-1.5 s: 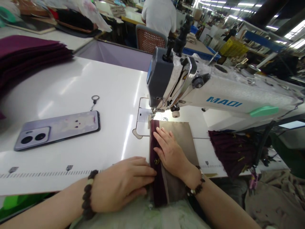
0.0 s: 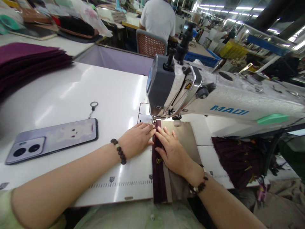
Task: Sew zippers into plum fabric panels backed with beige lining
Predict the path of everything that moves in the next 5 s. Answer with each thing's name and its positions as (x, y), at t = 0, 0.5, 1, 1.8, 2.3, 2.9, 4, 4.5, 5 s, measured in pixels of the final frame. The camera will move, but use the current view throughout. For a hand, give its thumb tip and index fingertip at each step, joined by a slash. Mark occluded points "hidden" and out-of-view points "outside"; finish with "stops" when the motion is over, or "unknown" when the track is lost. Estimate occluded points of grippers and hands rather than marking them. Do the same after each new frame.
beige lining piece with plum zipper: (176, 160) (178, 159) (178, 160) (177, 160) (177, 160) (176, 160) (169, 141) (177, 161) (176, 160)
plum fabric panel with slit: (20, 55) (20, 55) (20, 55) (20, 55) (20, 55) (20, 55) outside (66, 146) (91, 145)
left hand: (154, 142)/(157, 131) (157, 183)/(160, 169) (161, 201)/(166, 194) (164, 202)/(166, 195) (164, 200)/(166, 196) (166, 204)/(166, 201) outside (121, 170)/(125, 142) (113, 205)/(132, 168)

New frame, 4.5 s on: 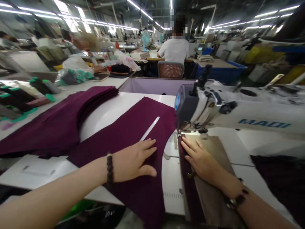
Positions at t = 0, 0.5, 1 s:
plum fabric panel with slit: (133, 146) (140, 149) (152, 139)
left hand: (158, 174)/(158, 151) (150, 210)/(163, 177) (176, 157)/(180, 148)

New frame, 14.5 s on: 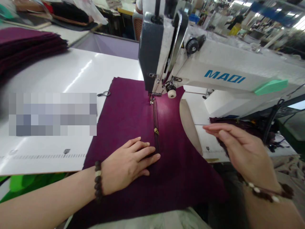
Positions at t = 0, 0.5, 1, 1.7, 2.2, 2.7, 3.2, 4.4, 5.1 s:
beige lining piece with plum zipper: (188, 127) (188, 126) (187, 123) (184, 115) (183, 110) (181, 106) (182, 105) (182, 105) hidden
plum fabric panel with slit: (141, 153) (140, 149) (140, 145) (140, 136) (138, 122) (136, 112) (137, 107) (137, 106) (135, 102)
left hand: (151, 170)/(160, 158) (152, 171)/(159, 156) (153, 169)/(160, 155) (152, 152)/(158, 142) (149, 135)/(156, 128) (147, 123)/(154, 118) (149, 122)/(153, 118) (149, 131)/(154, 119) (150, 124)/(154, 114)
right hand: (213, 133)/(202, 129) (163, 146)/(155, 135) (163, 144)/(156, 133) (160, 133)/(155, 123) (158, 120)/(154, 110) (156, 112)/(152, 102) (157, 109)/(154, 102) (156, 109)/(153, 102) (156, 105)/(153, 104)

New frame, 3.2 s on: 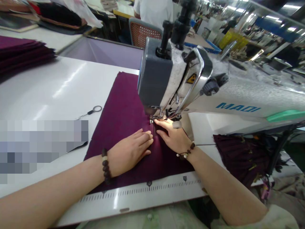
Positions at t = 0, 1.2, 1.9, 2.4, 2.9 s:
plum fabric panel with slit: (136, 128) (136, 128) (134, 122) (135, 114) (136, 114)
left hand: (151, 149)/(154, 141) (151, 158)/(156, 142) (151, 150)/(155, 135) (152, 138)/(155, 128) (151, 137)/(155, 126)
right hand: (159, 130)/(155, 121) (158, 131)/(154, 121) (157, 125)/(154, 122) (159, 121)/(156, 124) (159, 120)/(157, 123)

